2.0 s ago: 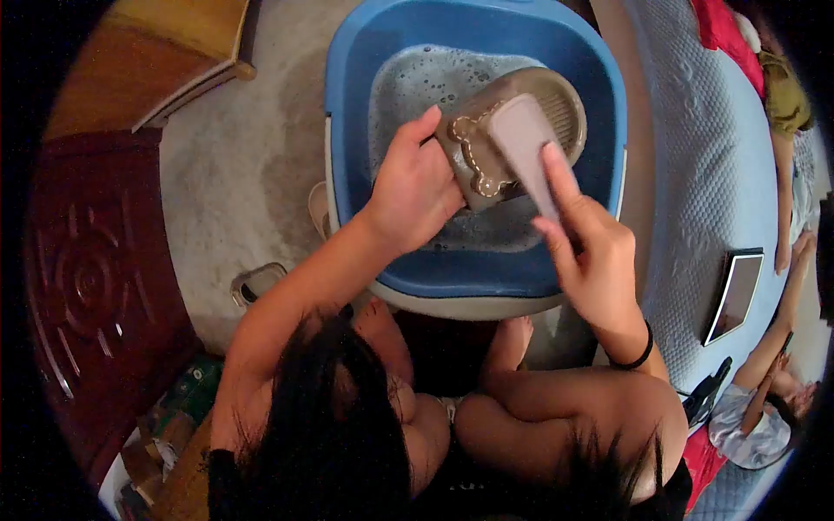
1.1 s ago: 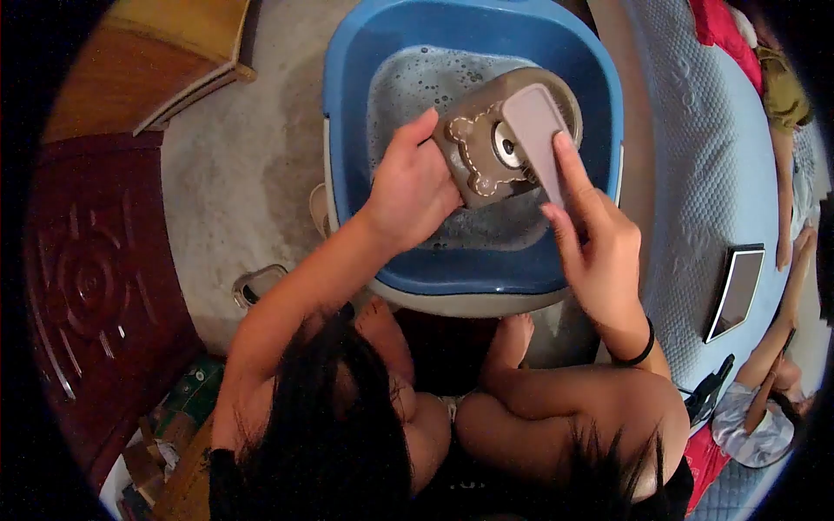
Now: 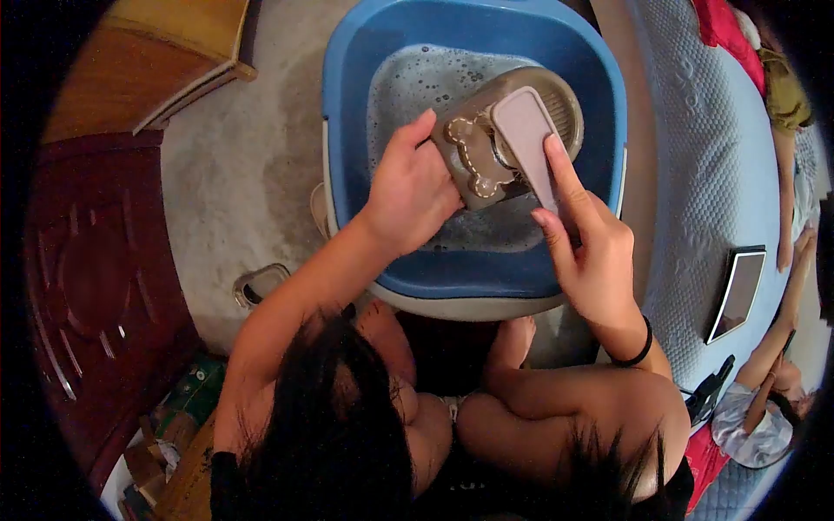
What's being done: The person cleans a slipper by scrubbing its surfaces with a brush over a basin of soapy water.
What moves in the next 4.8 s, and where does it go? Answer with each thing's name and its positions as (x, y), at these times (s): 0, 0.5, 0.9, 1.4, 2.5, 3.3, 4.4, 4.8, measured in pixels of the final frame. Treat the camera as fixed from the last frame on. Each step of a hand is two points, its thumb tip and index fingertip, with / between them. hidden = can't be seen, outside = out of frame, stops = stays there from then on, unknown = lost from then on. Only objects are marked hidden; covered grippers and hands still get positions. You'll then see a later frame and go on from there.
pale pink scrub brush: (537, 156) (539, 155) (524, 163) (519, 176) (523, 174) (521, 182) (518, 178) (537, 165)
left hand: (419, 109)/(502, 112) (425, 109)/(504, 114) (422, 112)/(504, 116) (433, 113)/(506, 122) (419, 111)/(506, 114) (428, 111)/(512, 118) (428, 109)/(513, 117) (432, 105)/(519, 116)
right hand: (536, 218)/(551, 144) (540, 212)/(555, 138) (532, 226)/(533, 156) (532, 230)/(529, 162) (535, 231)/(533, 159) (542, 236)/(534, 169) (540, 234)/(524, 169) (552, 226)/(549, 154)

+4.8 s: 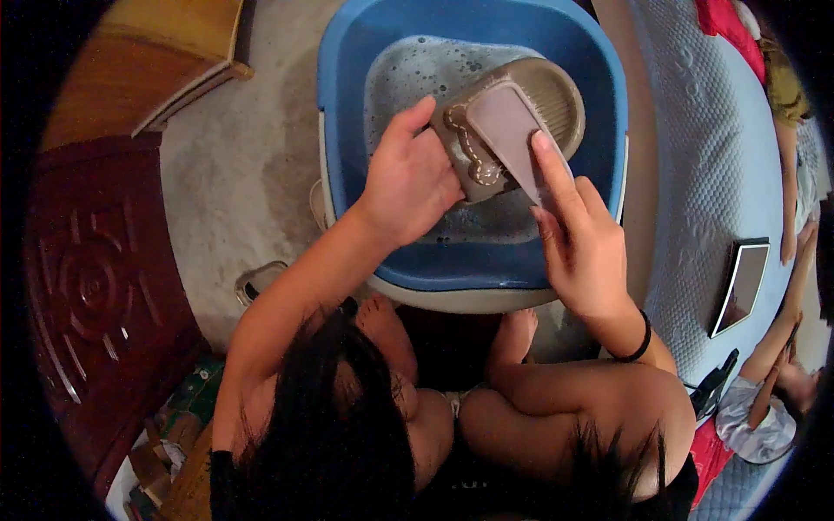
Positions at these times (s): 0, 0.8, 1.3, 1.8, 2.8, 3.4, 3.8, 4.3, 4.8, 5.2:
brown slipper with bear face: (485, 135) (486, 130) (493, 143) (493, 143) (499, 193) (503, 178) (496, 177) (491, 161) (491, 156) (495, 173)
pale pink scrub brush: (525, 154) (489, 186) (498, 225) (497, 209) (519, 164) (506, 190) (530, 147) (514, 229) (520, 201) (507, 244)
left hand: (414, 94)/(505, 103) (422, 105)/(492, 120) (431, 105)/(508, 125) (420, 105)/(506, 127) (429, 105)/(510, 144) (430, 105)/(511, 150) (425, 102)/(505, 151) (414, 92)/(505, 139) (418, 92)/(510, 140) (433, 105)/(515, 144)
right hand: (543, 216)/(537, 141) (566, 236)/(484, 187) (565, 259)/(492, 222) (557, 230)/(492, 190) (547, 216)/(523, 156) (546, 233)/(508, 182) (581, 186)/(540, 138) (571, 241)/(518, 222) (568, 227)/(523, 190) (560, 253)/(512, 233)

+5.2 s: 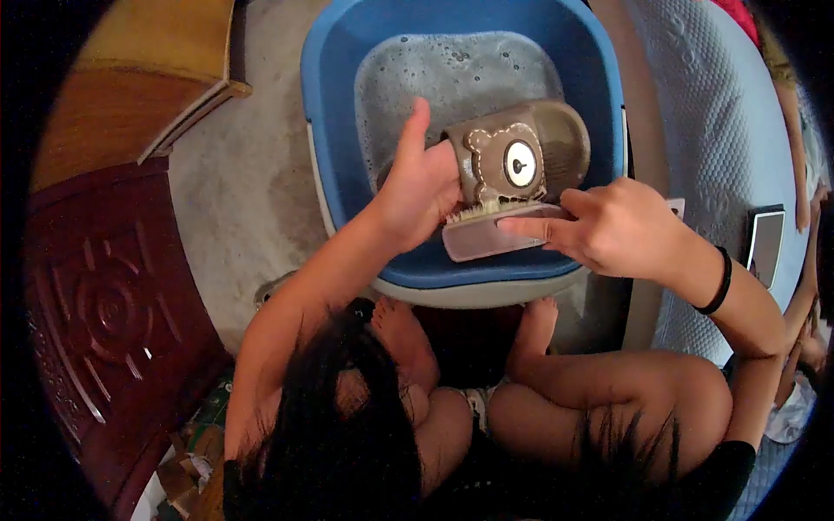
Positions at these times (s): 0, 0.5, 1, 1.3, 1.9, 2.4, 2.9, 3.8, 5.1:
brown slipper with bear face: (493, 159) (495, 182) (492, 183) (494, 182) (491, 180) (490, 176) (491, 186) hidden (486, 184)
pale pink scrub brush: (513, 231) (529, 235) (521, 244) (534, 192) (515, 228) (517, 209) (528, 169) (541, 150) (512, 233)
left hand: (420, 96)/(512, 128) (455, 103)/(532, 163) (453, 103)/(532, 163) (455, 103)/(529, 165) (456, 103)/(534, 165) (459, 108)/(529, 169) (458, 109)/(519, 164) unknown
right hand: (569, 235)/(516, 219) (581, 250)/(531, 223) (574, 255)/(524, 236) (591, 216)/(541, 185) (564, 244)/(531, 222) (572, 218)/(528, 201) (571, 161)/(568, 111) (554, 152)/(598, 101) (526, 227)/(556, 160)

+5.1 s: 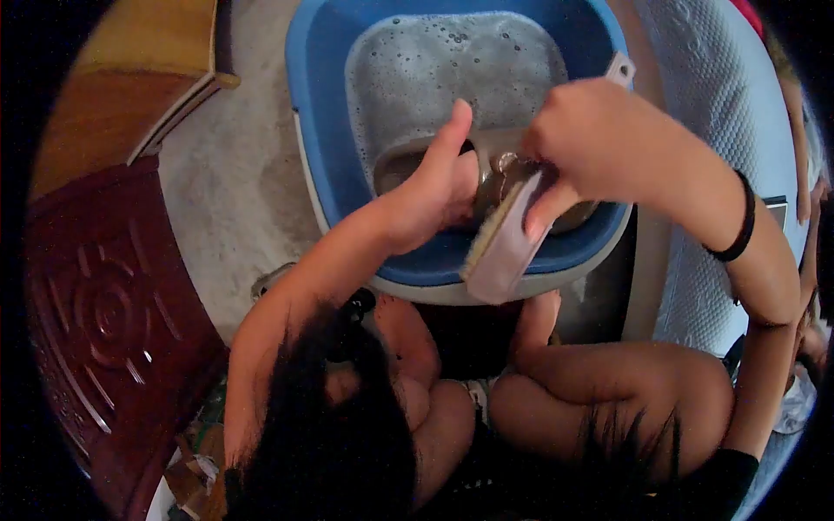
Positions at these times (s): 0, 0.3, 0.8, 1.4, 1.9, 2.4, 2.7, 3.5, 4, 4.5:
pale pink scrub brush: (519, 228) (535, 177) (519, 186) (515, 207) (515, 204) (508, 217) (541, 130) (540, 157) (527, 176) (538, 151)
left hand: (459, 88)/(538, 153) (463, 94)/(533, 153) (457, 95)/(527, 159) (463, 97)/(527, 159) (470, 98)/(526, 162) (476, 95)/(531, 165) (473, 96)/(528, 154) (475, 103)/(534, 161) (478, 108)/(532, 160) (479, 109)/(539, 179)
right hand: (533, 223)/(564, 149) (550, 181)/(582, 111) (538, 188)/(565, 119) (533, 215)/(565, 139) (536, 217)/(569, 140) (529, 222)/(558, 141) (557, 149)/(591, 87) (559, 169)/(596, 97) (554, 183)/(581, 105) (562, 160)/(592, 95)

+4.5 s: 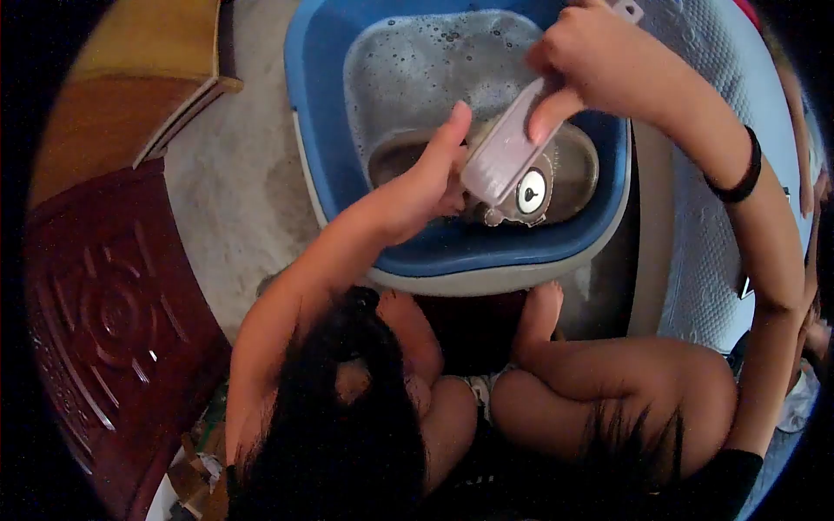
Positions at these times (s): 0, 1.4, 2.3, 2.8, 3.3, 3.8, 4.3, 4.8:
pale pink scrub brush: (519, 134) (488, 203) (482, 197) (481, 200) (484, 189) (492, 207) (493, 198) (484, 177)
left hand: (455, 95)/(524, 164) (449, 86)/(513, 148) (458, 92)/(507, 151) (449, 89)/(508, 151) (455, 102)/(498, 139) (448, 98)/(511, 146) (468, 101)/(514, 155) (451, 88)/(514, 141)
right hand: (541, 141)/(572, 78) (484, 196)/(526, 135) (484, 184)/(526, 127) (479, 183)/(525, 131) (487, 168)/(533, 117) (492, 191)/(535, 142) (495, 178)/(542, 134) (492, 155)/(535, 115)

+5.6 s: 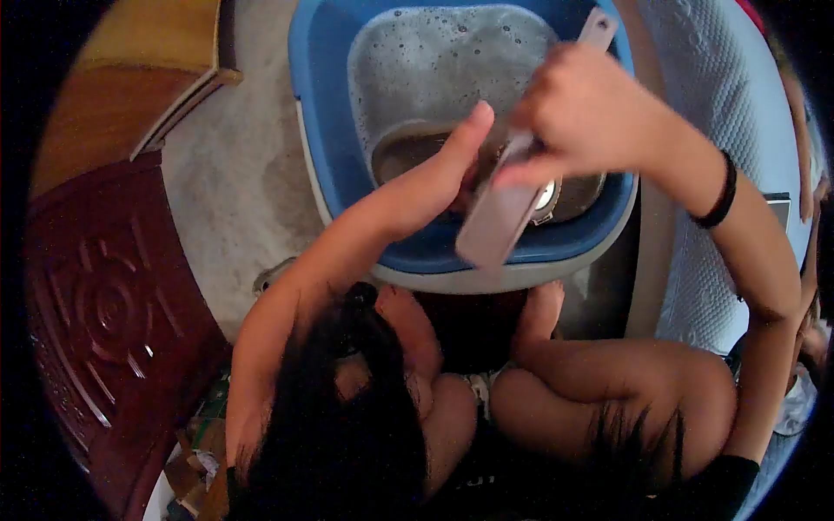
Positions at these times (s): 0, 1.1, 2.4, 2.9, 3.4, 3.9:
pale pink scrub brush: (509, 195) (521, 167) (532, 155) (527, 170) (539, 141) (546, 156)
left hand: (475, 101)/(527, 154) (488, 110)/(527, 151) (504, 106)/(548, 146) (495, 107)/(540, 154) (500, 97)/(550, 149) (506, 105)/(562, 151)
right hand: (513, 179)/(560, 127) (526, 153)/(570, 120) (530, 157)/(573, 120) (531, 143)/(569, 99) (541, 120)/(582, 83) (546, 144)/(580, 100)

